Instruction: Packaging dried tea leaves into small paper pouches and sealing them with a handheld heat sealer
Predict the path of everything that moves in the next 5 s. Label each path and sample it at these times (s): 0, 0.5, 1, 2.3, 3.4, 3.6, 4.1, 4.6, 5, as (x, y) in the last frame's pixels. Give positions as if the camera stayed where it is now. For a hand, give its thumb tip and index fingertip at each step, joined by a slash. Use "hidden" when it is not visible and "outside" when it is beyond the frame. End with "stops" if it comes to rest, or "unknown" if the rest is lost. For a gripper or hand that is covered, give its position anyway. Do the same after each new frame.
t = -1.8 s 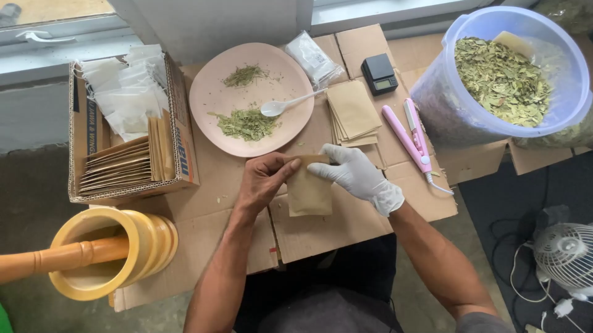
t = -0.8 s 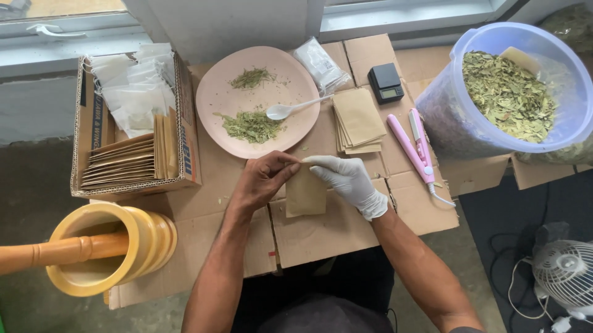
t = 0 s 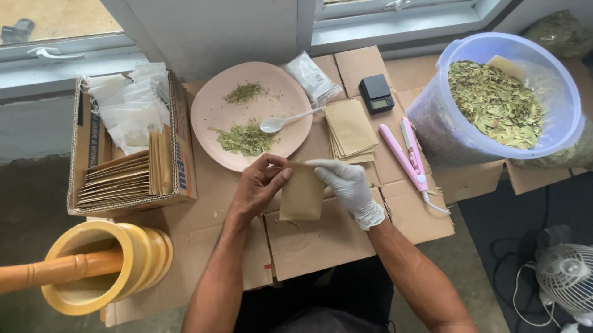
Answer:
brown paper pouch: (302, 193) (302, 176) (291, 169) (291, 178) stops
pink handheld heat sealer: (409, 158) (409, 158) (407, 153) (319, 166) (314, 162) stops
left hand: (296, 172)/(296, 165) (294, 169)/(298, 164) (277, 161)/(281, 156) (276, 167)/(282, 162) (273, 163)/(279, 160) (274, 163)/(282, 161) (276, 163)/(284, 161) stops
right hand: (309, 170)/(306, 161) (342, 158)/(337, 142) (390, 172)/(427, 147) (311, 181)/(317, 152) (309, 169)/(311, 153) stops

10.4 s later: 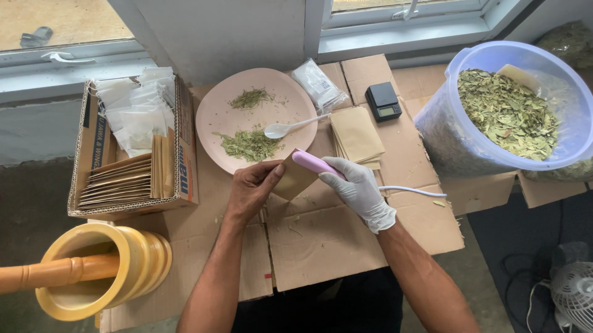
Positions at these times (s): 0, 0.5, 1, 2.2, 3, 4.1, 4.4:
brown paper pouch: (295, 178) (295, 177) (295, 178) (153, 136) (167, 145) (179, 143) hidden
pink handheld heat sealer: (322, 166) (322, 167) (322, 167) (407, 147) (399, 150) stops
left hand: (281, 168)/(287, 163) (282, 167)/(287, 162) (281, 168)/(287, 162) (141, 127)/(134, 118) (163, 153)/(158, 135) (181, 132)/(172, 120) (154, 110)/(166, 133)
right hand: (317, 174)/(320, 159) (317, 174)/(320, 158) (317, 175)/(319, 159) (401, 158)/(419, 128) (390, 158)/(409, 132) (394, 162)/(412, 136) (394, 162)/(412, 137)

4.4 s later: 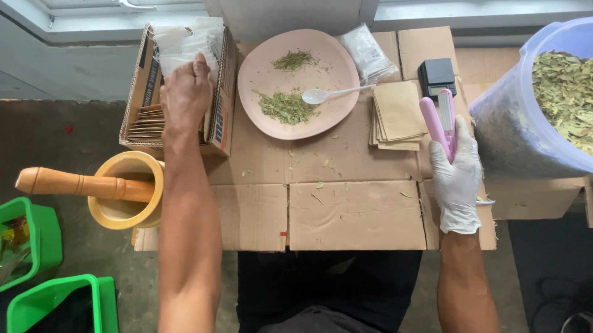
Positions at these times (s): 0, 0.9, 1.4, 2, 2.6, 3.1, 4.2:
pink handheld heat sealer: (444, 130) (444, 132) (444, 131) (461, 150) (456, 150) (460, 158) (460, 158)
left hand: (201, 54)/(210, 81) (226, 64)/(210, 91) (220, 41)/(223, 45) (327, 155)/(329, 155) (317, 160)/(318, 159) (312, 150)/(315, 153) (293, 150)/(304, 143)
right hand: (434, 142)/(462, 118) (434, 142)/(460, 118) (437, 143)/(463, 118) (447, 161)/(481, 136) (452, 153)/(485, 125) (332, 151)/(329, 130) (332, 152)/(329, 142)

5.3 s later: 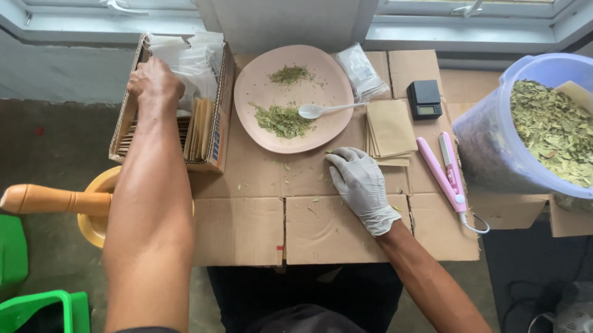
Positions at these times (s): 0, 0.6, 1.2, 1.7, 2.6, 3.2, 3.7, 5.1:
white filled tea bag: (187, 97) (185, 98) (183, 98) (173, 85) (319, 128) (328, 166) (308, 191) (320, 177)
left hand: (168, 91)/(162, 87) (174, 98)/(166, 87) (186, 95)/(181, 88) (167, 76)/(162, 70) (310, 128)/(314, 116) (328, 168)/(326, 159) (312, 182)/(330, 161) (318, 173)/(314, 132)
right hand: (332, 163)/(328, 155) (332, 166)/(327, 156) (333, 166)/(328, 156) (333, 163)/(329, 154) (365, 151)/(372, 133) (335, 159)/(333, 156) (325, 176)/(318, 176) (439, 165)/(473, 146)

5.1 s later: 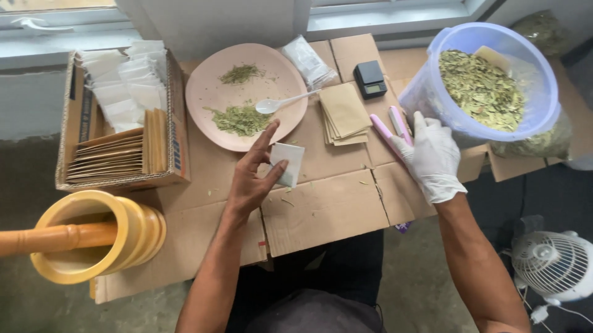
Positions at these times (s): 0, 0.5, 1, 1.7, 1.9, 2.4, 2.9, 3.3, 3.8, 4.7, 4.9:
pink handheld heat sealer: (398, 137) (399, 133) (358, 156) (310, 166) (310, 167) (304, 158) (299, 154) stops
white filled tea bag: (286, 164) (289, 171) (288, 171) (292, 182) (292, 182) (284, 168) (277, 164) (280, 162) stops
left hand: (285, 162)/(273, 123) (290, 170)/(281, 130) (289, 171)/(279, 129) (298, 178)/(294, 136) (298, 177)/(294, 136) (293, 168)/(286, 129) (285, 162)/(282, 127) (289, 162)/(282, 125) (287, 160)/(281, 122) stops
right hand: (392, 136)/(418, 114) (390, 144)/(409, 127) (350, 170)/(353, 145) (305, 176)/(309, 162) (304, 174)/(308, 163) (303, 164)/(304, 153) (298, 162)/(296, 149) stops

